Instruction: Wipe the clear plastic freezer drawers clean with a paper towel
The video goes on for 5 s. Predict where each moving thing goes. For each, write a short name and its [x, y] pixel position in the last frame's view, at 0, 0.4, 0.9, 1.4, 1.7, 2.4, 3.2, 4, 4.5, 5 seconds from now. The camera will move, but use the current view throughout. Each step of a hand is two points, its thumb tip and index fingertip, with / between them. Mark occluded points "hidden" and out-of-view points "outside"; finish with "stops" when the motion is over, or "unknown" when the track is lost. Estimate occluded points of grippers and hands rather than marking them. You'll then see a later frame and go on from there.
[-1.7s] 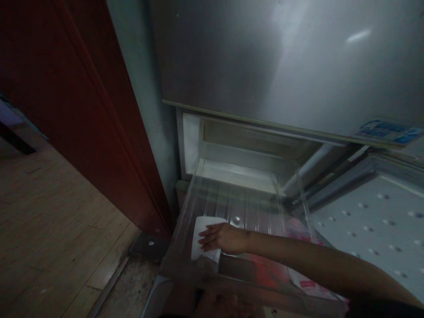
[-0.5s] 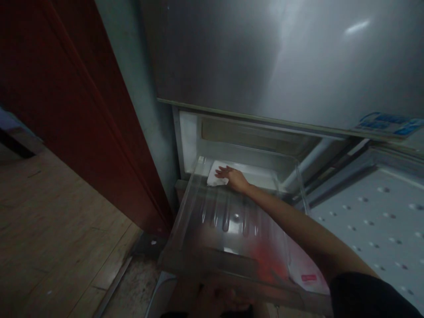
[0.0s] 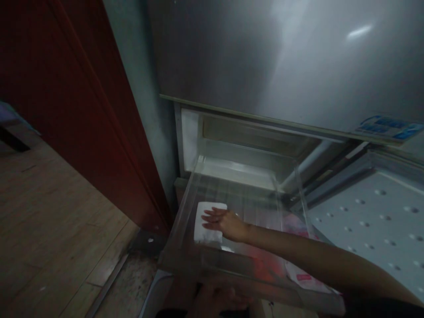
folded white paper towel: [209, 223] [209, 224] [218, 178] [215, 184] [210, 225] [216, 188] [212, 215] [220, 178] [217, 188] [211, 230]
right hand: [213, 228]/[202, 228] [212, 229]/[203, 230] [226, 181]/[212, 180] [223, 190]/[211, 188] [212, 230]/[203, 228] [220, 192]/[209, 190] [215, 221]/[205, 221] [224, 182]/[213, 181] [225, 196]/[210, 193] [212, 239]/[204, 241]

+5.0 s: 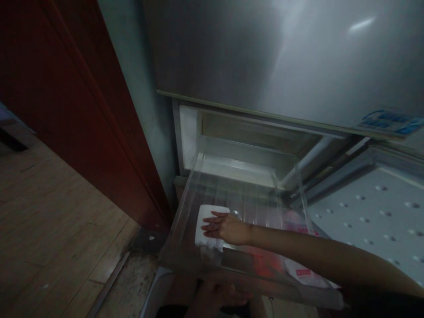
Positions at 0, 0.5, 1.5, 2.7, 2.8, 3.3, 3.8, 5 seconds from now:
folded white paper towel: [211, 227] [217, 187] [212, 228] [218, 174] [217, 183] [211, 222] [218, 179] [211, 222]
left hand: [232, 286]/[239, 289] [230, 285]/[243, 281] [233, 287]/[244, 291] [234, 286]/[245, 285] [234, 286]/[245, 285] [232, 285]/[243, 288] [233, 285]/[244, 284] unknown
right hand: [212, 236]/[204, 238] [222, 192]/[210, 191] [213, 236]/[203, 238] [228, 183]/[212, 179] [226, 191]/[211, 188] [213, 232]/[204, 234] [223, 184]/[212, 182] [213, 229]/[204, 233]

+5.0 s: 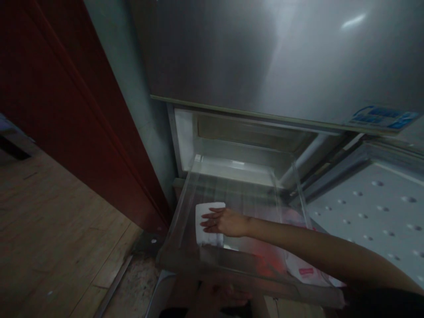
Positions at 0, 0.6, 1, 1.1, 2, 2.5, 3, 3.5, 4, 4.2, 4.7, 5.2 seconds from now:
folded white paper towel: [210, 223] [217, 173] [215, 185] [214, 197] [217, 186] [216, 180] [216, 185] [216, 190] [218, 174] [216, 190] [218, 227] [222, 209]
right hand: [213, 230]/[204, 234] [224, 177]/[212, 176] [223, 193]/[208, 191] [221, 204]/[206, 204] [223, 190]/[210, 192] [226, 188]/[210, 186] unknown

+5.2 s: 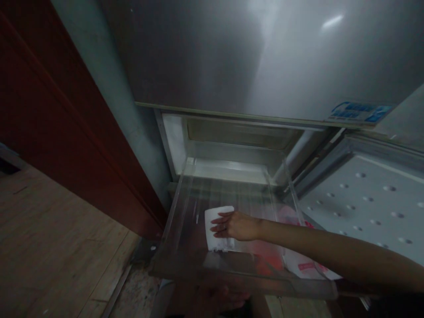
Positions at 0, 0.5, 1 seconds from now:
folded white paper towel: [218, 210] [220, 194] [222, 173]

